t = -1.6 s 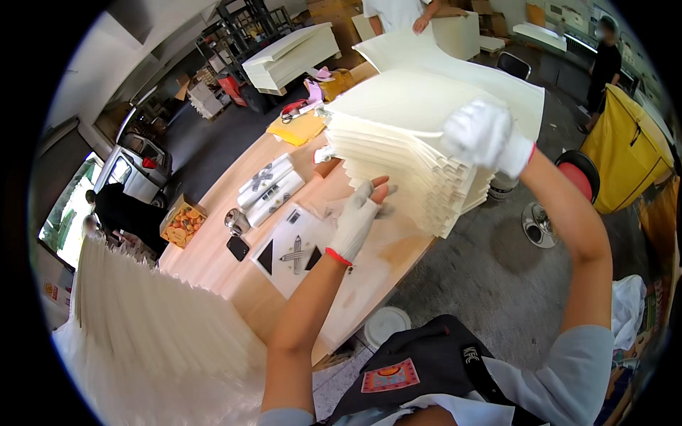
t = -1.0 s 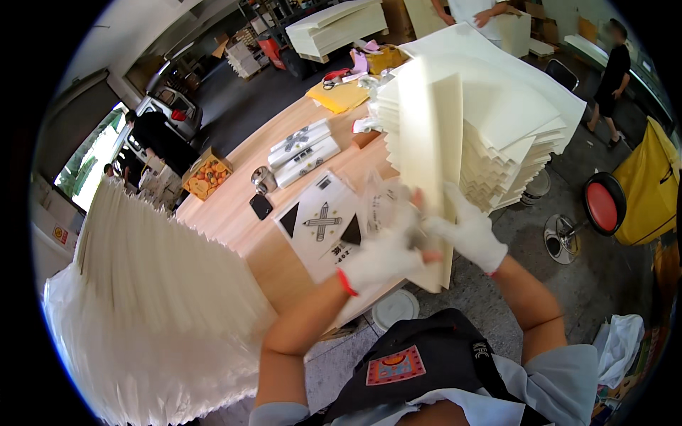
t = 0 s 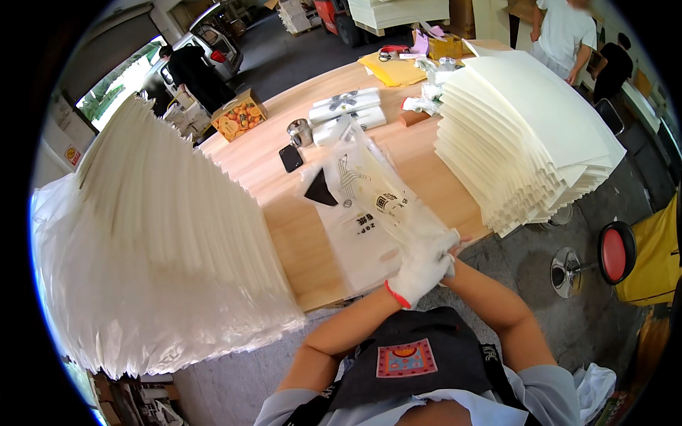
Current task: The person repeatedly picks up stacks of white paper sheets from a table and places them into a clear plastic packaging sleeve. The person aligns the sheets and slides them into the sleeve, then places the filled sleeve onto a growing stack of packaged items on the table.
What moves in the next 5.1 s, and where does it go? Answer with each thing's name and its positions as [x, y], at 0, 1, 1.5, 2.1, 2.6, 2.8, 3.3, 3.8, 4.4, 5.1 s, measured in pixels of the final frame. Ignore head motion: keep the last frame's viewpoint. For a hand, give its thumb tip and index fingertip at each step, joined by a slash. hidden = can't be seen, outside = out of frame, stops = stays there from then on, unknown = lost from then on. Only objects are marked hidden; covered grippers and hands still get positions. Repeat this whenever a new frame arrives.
bundle of white paper sheets: [392, 202] [382, 264] [379, 240] [70, 205] hidden hidden hidden hidden hidden hidden
clear printed plastic sleeve: [373, 192] [382, 264] [381, 246] [79, 218] hidden hidden hidden hidden hidden hidden
bundle of white paper sheets: hidden hidden hidden hidden hidden hidden [523, 109] [523, 109] [523, 109] [525, 159]
clear printed plastic sleeve: [350, 232] [350, 232] [350, 232] [350, 232] [350, 232] [350, 232] [372, 211] [376, 217] [400, 196] [443, 219]
left hand: [435, 247]/[448, 236] [360, 337]/[355, 337] [344, 312]/[346, 314] unknown
right hand: [399, 263]/[403, 241] [449, 322]/[460, 322] [447, 274]/[444, 280] [191, 97]/[187, 122] [190, 87]/[203, 131] [364, 167]/[367, 190] [428, 271]/[423, 276] [406, 241]/[412, 248] [466, 223]/[465, 212] [530, 219]/[538, 192]

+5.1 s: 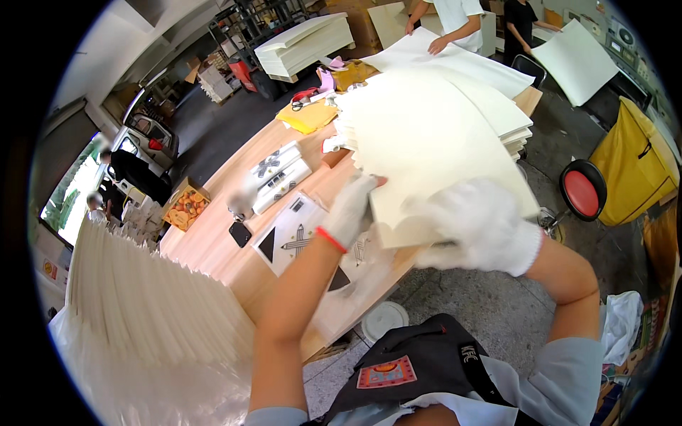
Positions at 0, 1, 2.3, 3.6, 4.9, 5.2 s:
bundle of white paper sheets: [437, 160] [392, 270] [353, 304] [64, 282] hidden hidden
clear printed plastic sleeve: [362, 256] [274, 279] [311, 309] [78, 294] hidden hidden
clear printed plastic sleeve: [298, 243] [298, 243] [298, 243] [298, 243] [320, 261] [323, 254]
left hand: [378, 172]/[389, 171] [374, 314]/[379, 290] [353, 376]/[350, 377] unknown
right hand: [443, 224]/[443, 195] [396, 266]/[389, 258] [432, 332]/[437, 325] [137, 201]/[135, 206] [409, 299]/[409, 309] [353, 277]/[354, 285]

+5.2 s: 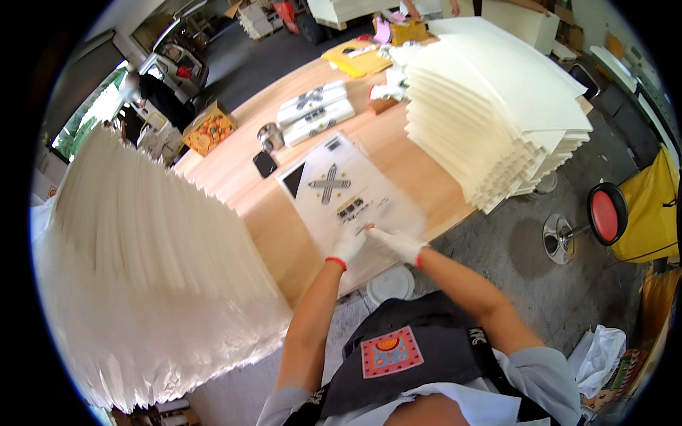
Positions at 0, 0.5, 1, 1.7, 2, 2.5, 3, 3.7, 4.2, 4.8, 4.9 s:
bundle of white paper sheets: [496, 80] [496, 80] [496, 80] [484, 125] [433, 148] [423, 178] [388, 218] [375, 248] [370, 242] [357, 225] [306, 180]
clear printed plastic sleeve: [352, 202] [352, 188] [370, 199] [389, 229] [365, 246] [364, 210] [331, 206] [353, 232] [359, 249] [344, 234] [292, 194]
left hand: [366, 226]/[365, 230] [392, 215]/[395, 203] [411, 215]/[416, 207] [437, 125]/[451, 124] [400, 163]/[400, 144] [342, 158]/[352, 139] [414, 257]/[433, 241] [343, 289]/[339, 290] [351, 323]/[346, 325] [356, 271]/[352, 270] [338, 267]/[328, 261]
right hand: [378, 232]/[376, 240] [386, 221]/[389, 231] [440, 218]/[439, 209] [482, 171]/[492, 152] [506, 178]/[502, 144] [472, 223]/[478, 213] [393, 238]/[392, 220] [425, 253]/[434, 252] [446, 283]/[454, 279] [410, 261]/[402, 264] [389, 246]/[376, 250]

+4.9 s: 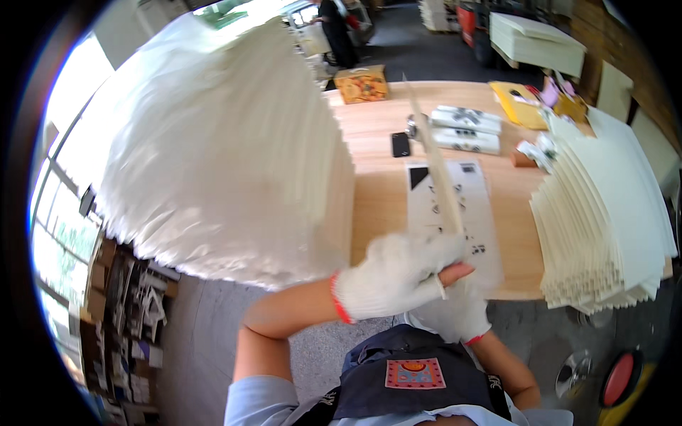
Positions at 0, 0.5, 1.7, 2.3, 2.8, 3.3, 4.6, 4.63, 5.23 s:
bundle of white paper sheets: [439, 181] [171, 46] hidden hidden hidden hidden hidden hidden hidden
clear printed plastic sleeve: [439, 186] [176, 52] hidden hidden hidden hidden hidden hidden hidden
bundle of white paper sheets: hidden hidden [623, 210] [623, 210] [623, 210] [598, 240] [502, 261] [502, 255] [453, 280]
clear printed plastic sleeve: [458, 224] [458, 224] [454, 227] [465, 243] [481, 233] [522, 268] [488, 219] [492, 217] [450, 252]
left hand: [454, 267]/[447, 258] [88, 106]/[95, 104] [453, 253]/[455, 252] [502, 297]/[516, 295] [513, 256]/[516, 255] [580, 232]/[580, 238] [506, 298]/[524, 289] [516, 295]/[534, 285] [430, 298]/[433, 289]
right hand: [468, 279]/[455, 275] [250, 11]/[263, 30] [466, 263]/[459, 270] [462, 255]/[469, 260] [609, 296]/[622, 282] [589, 306]/[597, 299] [504, 269]/[505, 260] [498, 267]/[502, 256] [499, 298]/[505, 294]

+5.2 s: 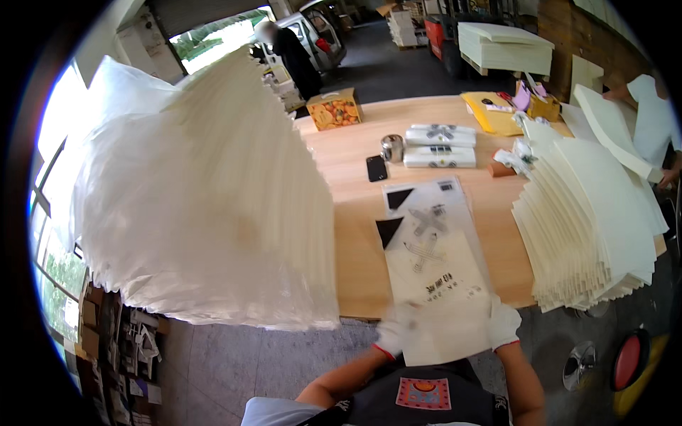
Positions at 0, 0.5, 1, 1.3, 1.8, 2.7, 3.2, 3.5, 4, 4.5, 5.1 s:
bundle of white paper sheets: [439, 298] [433, 304] [435, 292] [439, 270] [175, 39] [150, 135] hidden hidden hidden hidden hidden
clear printed plastic sleeve: [432, 272] [432, 309] [434, 297] [438, 277] [179, 57] [150, 140] hidden hidden hidden hidden hidden
clear printed plastic sleeve: [426, 204] [426, 204] [426, 204] [426, 204] [426, 204] [426, 204] [426, 204] [439, 250] [441, 248] [444, 256] [494, 265]
left hand: [418, 320]/[419, 310] [376, 364]/[371, 365] [368, 337]/[367, 338] [421, 305]/[416, 306] unknown
right hand: [487, 309]/[493, 304] [467, 387]/[472, 390] [484, 336]/[477, 342] [464, 327]/[456, 327] [325, 13]/[312, 25] [232, 268]/[195, 258] [431, 349]/[431, 344] [445, 351]/[445, 345] [449, 321]/[448, 318] [460, 274]/[460, 280] [462, 269]/[464, 263]

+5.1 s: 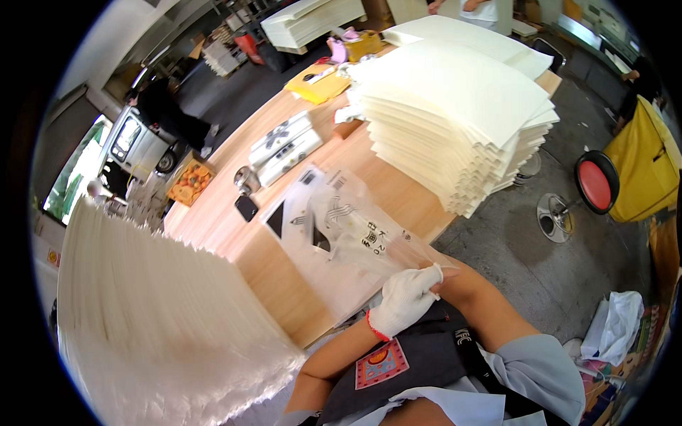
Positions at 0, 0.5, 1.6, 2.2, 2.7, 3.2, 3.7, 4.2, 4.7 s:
bundle of white paper sheets: [453, 91] [458, 87] [434, 162] [390, 234] [375, 262] [372, 278] [363, 251] [359, 255] [144, 251]
clear printed plastic sleeve: [368, 229] [367, 218] [310, 259] [302, 253] [316, 247] [338, 262] [346, 264] [353, 259] [126, 290]
left hand: [439, 281]/[451, 268] [410, 197]/[408, 184] [391, 233]/[366, 191] [391, 289]/[399, 266] [378, 270]/[380, 261] [335, 322]/[335, 329] [358, 338]/[356, 340] [351, 317]/[355, 321] unknown
right hand: [366, 239]/[366, 231] [502, 147]/[504, 129] [454, 222]/[455, 210] [404, 242]/[402, 239] [393, 284]/[390, 255] [424, 283]/[433, 281] [439, 286]/[450, 283] [423, 271]/[423, 271] [247, 226]/[238, 224]

